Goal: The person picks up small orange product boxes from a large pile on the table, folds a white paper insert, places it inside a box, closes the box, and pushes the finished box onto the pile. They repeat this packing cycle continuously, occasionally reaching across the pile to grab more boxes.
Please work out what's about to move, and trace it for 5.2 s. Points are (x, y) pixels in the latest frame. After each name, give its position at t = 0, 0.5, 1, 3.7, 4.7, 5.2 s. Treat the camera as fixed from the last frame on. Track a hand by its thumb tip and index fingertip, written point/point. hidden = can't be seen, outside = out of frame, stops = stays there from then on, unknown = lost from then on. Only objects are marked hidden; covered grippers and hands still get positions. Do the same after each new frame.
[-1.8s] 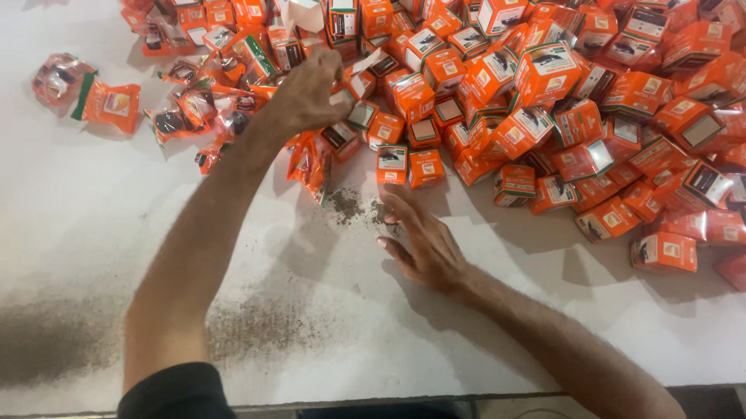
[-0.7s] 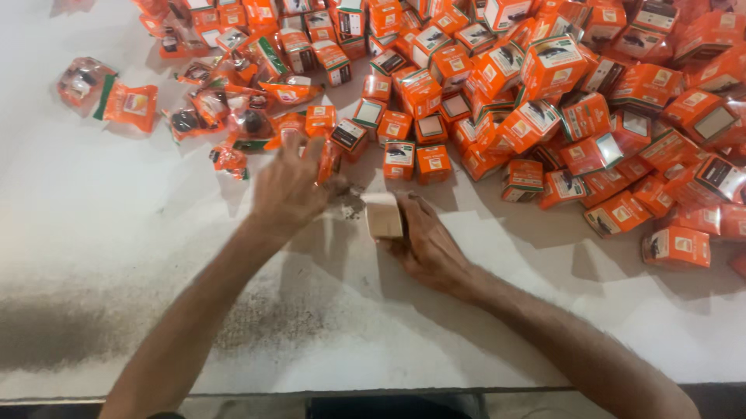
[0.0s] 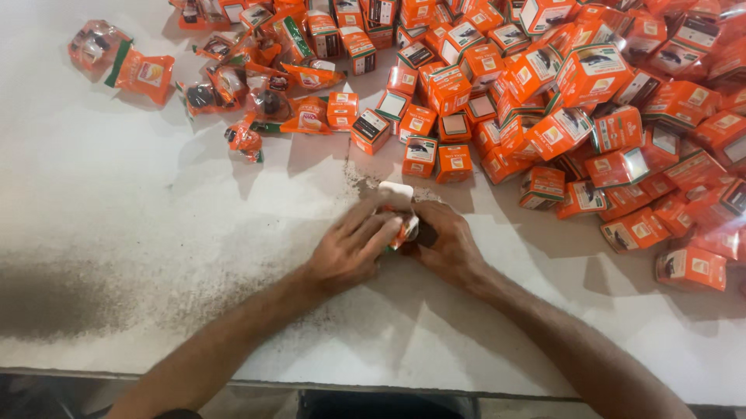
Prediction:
left hand: (384, 243)/(392, 225) (394, 211)/(372, 184) (368, 221)/(368, 177) outside outside outside
right hand: (401, 246)/(407, 206) (400, 249)/(405, 199) (400, 249)/(394, 220) (360, 296)/(359, 275) (361, 278)/(362, 262) (359, 271)/(361, 245)

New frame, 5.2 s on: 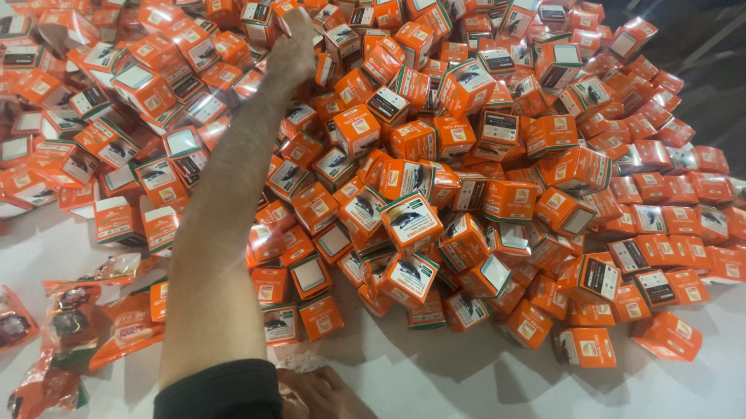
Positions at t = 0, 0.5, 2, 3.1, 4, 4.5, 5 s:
small orange product box: hidden (265, 15) (305, 409) (316, 367) (300, 368) (298, 344) (297, 347)
orange and green plastic packet: (126, 327) (126, 327) (126, 327) outside outside (283, 393) hidden
left hand: (323, 37)/(327, 10) outside (299, 384)/(297, 323) (308, 417)/outside (289, 376)/(283, 362) (285, 337)/(282, 316) (292, 339)/(296, 322)
right hand: (290, 407)/(282, 375) (278, 416)/(271, 393) (313, 388)/(285, 377) (319, 390)/(281, 355) (312, 388)/(286, 351) (320, 369)/(298, 335) (317, 366)/(306, 346)

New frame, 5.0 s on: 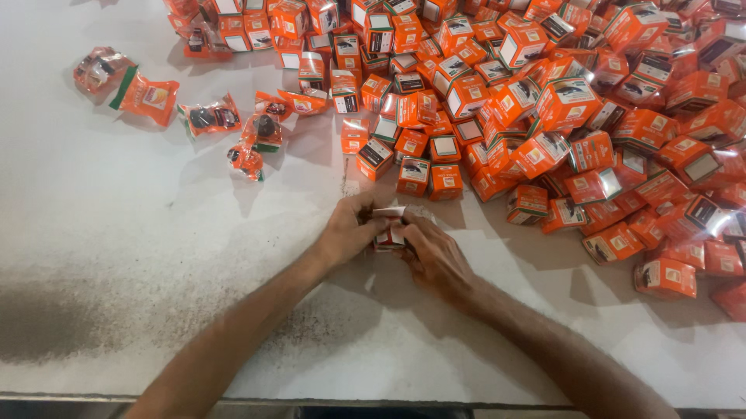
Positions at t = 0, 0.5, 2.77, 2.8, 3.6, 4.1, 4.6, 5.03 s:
small orange product box: hidden hidden hidden hidden (383, 211) (399, 232) (404, 230) (391, 226)
orange and green plastic packet: (245, 162) (245, 162) (245, 162) (245, 162) (245, 162) (256, 166) (397, 240) (389, 234)
left hand: (386, 223)/(393, 211) (388, 248)/(397, 233) unknown
right hand: (399, 251)/(398, 229) (406, 253)/(412, 222) (344, 295)/(344, 250) (345, 296)/(345, 251) (371, 255)/(409, 219) (391, 253)/(396, 203) (412, 216)/(395, 205) (397, 238)/(382, 211)

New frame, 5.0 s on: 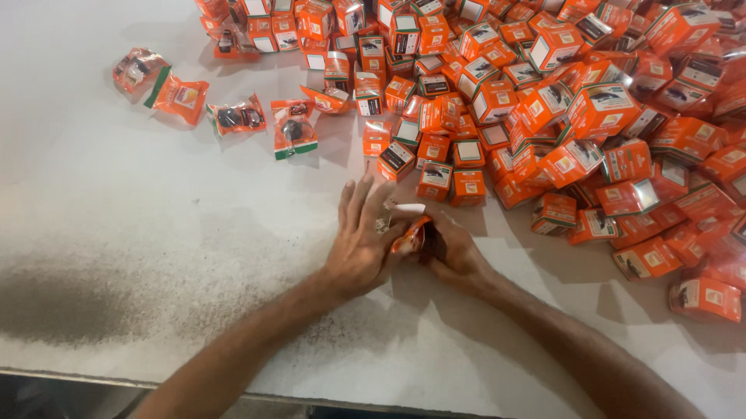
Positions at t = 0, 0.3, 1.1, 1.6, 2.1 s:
left hand: (406, 244)/(405, 222) (402, 232)/(401, 216) (387, 233)/(406, 213) (399, 233)/(406, 216) (397, 250)/(404, 232)
right hand: (416, 241)/(401, 213) (413, 253)/(406, 211) (410, 253)/(404, 226) (413, 253)/(420, 227) (416, 253)/(432, 216)

